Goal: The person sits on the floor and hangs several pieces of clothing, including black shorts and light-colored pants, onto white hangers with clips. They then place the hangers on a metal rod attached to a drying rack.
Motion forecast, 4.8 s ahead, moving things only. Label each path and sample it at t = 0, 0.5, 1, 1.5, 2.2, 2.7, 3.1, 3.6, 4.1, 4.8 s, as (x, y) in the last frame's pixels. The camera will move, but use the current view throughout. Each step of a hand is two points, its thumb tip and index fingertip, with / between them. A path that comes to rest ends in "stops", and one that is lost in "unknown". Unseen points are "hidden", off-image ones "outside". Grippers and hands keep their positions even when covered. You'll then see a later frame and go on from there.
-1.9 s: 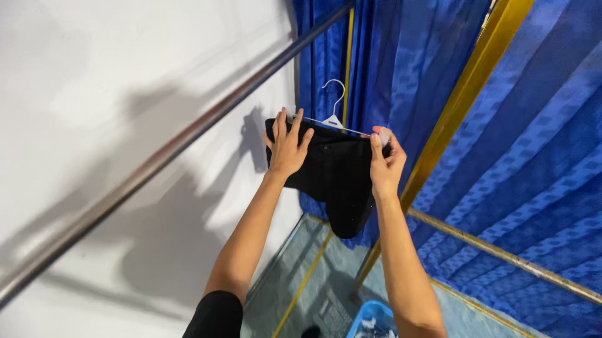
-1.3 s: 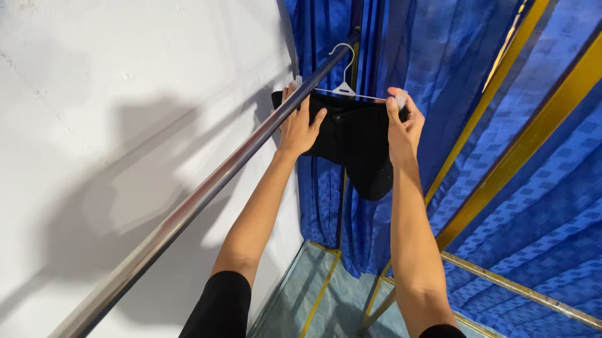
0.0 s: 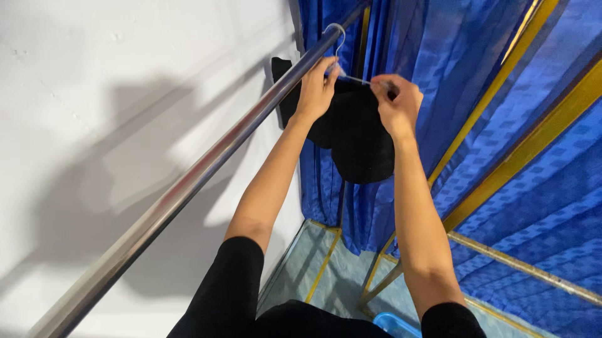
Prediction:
black shorts: (346, 122) (365, 118) (374, 104) (370, 104) (339, 98) (339, 98) hidden hidden hidden hidden
white clip hanger: (338, 72) (365, 59) (372, 52) (368, 55) (347, 60) hidden hidden hidden hidden hidden
left hand: (339, 67)/(338, 58) (366, 64)/(364, 37) (375, 65)/(368, 35) (373, 73)/(364, 36) (318, 143)/(319, 138) (329, 219)/(332, 216) (409, 322)/(411, 319) outside outside outside
right hand: (371, 83)/(374, 79) (402, 69)/(404, 67) (409, 60)/(411, 58) (406, 85)/(413, 63) (348, 149)/(344, 134) (379, 237)/(375, 232) outside outside outside outside

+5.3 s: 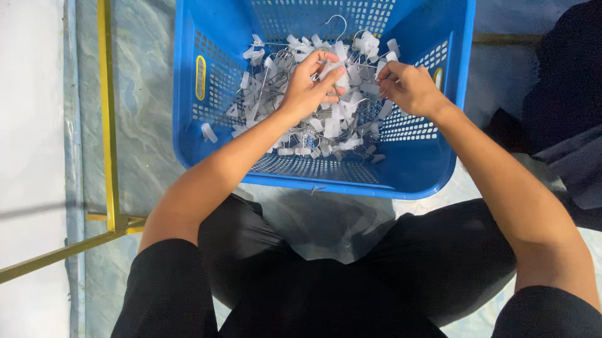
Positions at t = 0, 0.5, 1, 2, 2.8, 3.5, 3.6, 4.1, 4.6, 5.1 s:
white clip hanger: (340, 83) (348, 55) (388, 27) outside outside outside outside outside outside outside
black pants: hidden hidden outside outside outside (550, 85) (550, 78) (460, 33) (326, 58) (332, 108)
left hand: (340, 71)/(337, 61) (310, 8)/outside outside outside outside outside outside outside (380, 5)/(364, 2) (264, 21)/(277, 30)
right hand: (383, 84)/(382, 81) (387, 70)/(378, 68) (438, 77)/(458, 37) outside outside outside outside outside outside (458, 42)/outside

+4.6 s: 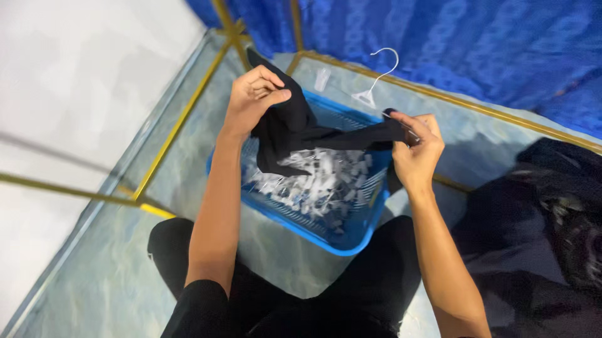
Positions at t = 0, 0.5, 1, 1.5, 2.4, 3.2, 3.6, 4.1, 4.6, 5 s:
white clip hanger: (365, 98) (290, 78) (272, 84) (249, 71) (270, 68) (287, 75) (315, 82) (267, 66) (258, 69) (257, 74)
black pants: (296, 127) (291, 166) (285, 157) (278, 150) (261, 123) (268, 127) (274, 119) (278, 127) (280, 132) (278, 133)
left hand: (285, 96)/(275, 91) (236, 80)/(245, 89) (234, 64)/(245, 64) (244, 67)/(251, 56) (166, 49)/(178, 49) (176, 77)/(152, 58) (181, 63)/(179, 59) (209, 68)/(211, 63) (209, 73)/(211, 68) (211, 68)/(213, 64)
right hand: (393, 127)/(394, 114) (335, 138)/(318, 90) (317, 142)/(294, 99) (241, 82)/(245, 54) (233, 93)/(247, 53) (240, 92)/(241, 74) (276, 89)/(277, 60) (246, 64)/(244, 45) (240, 68)/(241, 58) (234, 70)/(236, 62)

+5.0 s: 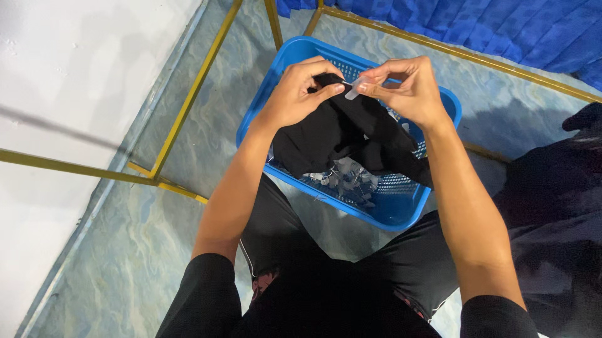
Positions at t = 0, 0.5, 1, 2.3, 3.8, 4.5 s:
white clip hanger: (390, 94) (383, 92) (361, 95) (343, 110) (328, 100) (322, 105)
black pants: (334, 131) (335, 137) (334, 133) (328, 148) (340, 141) (344, 144)
left hand: (342, 88)/(341, 81) (349, 106)/(344, 88) (311, 95)/(308, 86) (340, 121)/(336, 121) (322, 106)/(320, 105) (378, 104)/(386, 78)
right hand: (361, 88)/(364, 78) (351, 103)/(351, 82) (405, 133)/(400, 87) (389, 105)/(389, 90) (372, 102)/(380, 90) (362, 100)/(376, 95)

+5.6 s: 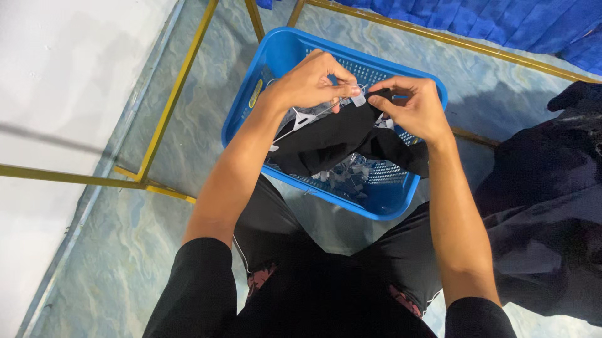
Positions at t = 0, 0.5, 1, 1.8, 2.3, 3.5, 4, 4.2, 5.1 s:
white clip hanger: (303, 119) (308, 111) (351, 74) (368, 29) (303, 18) outside hidden hidden hidden
black pants: (339, 139) (334, 138) (348, 117) (375, 87) (278, 80) outside hidden hidden hidden
left hand: (357, 91)/(355, 92) (365, 96)/(362, 92) (305, 92)/(305, 79) (301, 51)/(296, 41) (224, 45)/(219, 29) outside unknown
right hand: (372, 99)/(372, 92) (363, 108)/(364, 88) (419, 73)/(420, 65) (465, 35)/(469, 13) (358, 42)/(355, 38) outside unknown

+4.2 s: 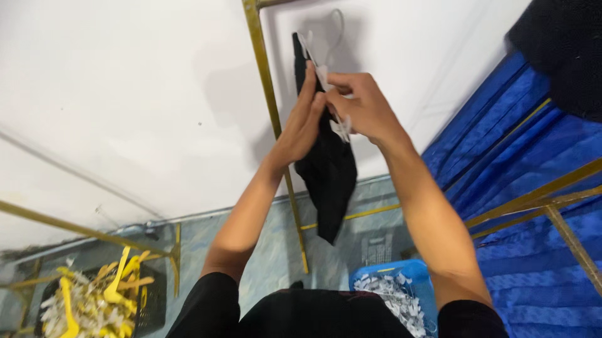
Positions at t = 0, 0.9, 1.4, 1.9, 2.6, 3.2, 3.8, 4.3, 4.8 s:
black shorts: (563, 52) (563, 52) (563, 52) (563, 52) outside outside (547, 128) (554, 301) outside
white clip hanger: hidden hidden hidden outside outside outside (547, 106) (571, 259) outside
white clip hanger: (325, 80) (352, 28) (364, 67) (364, 67) (364, 67) (364, 67) (364, 67) hidden hidden
black pants: (327, 164) (355, 96) (366, 89) stops
left hand: (321, 95)/(310, 63) (359, 98)/(366, 66) (523, 114)/(530, 96) outside outside outside (561, 103)/(566, 97) (577, 262)/(576, 258) outside
right hand: (327, 92)/(325, 102) (364, 38)/(355, 28) (546, 108)/(548, 101) outside outside outside (533, 160)/(528, 170) (559, 303)/(532, 291) (563, 336)/(557, 324)

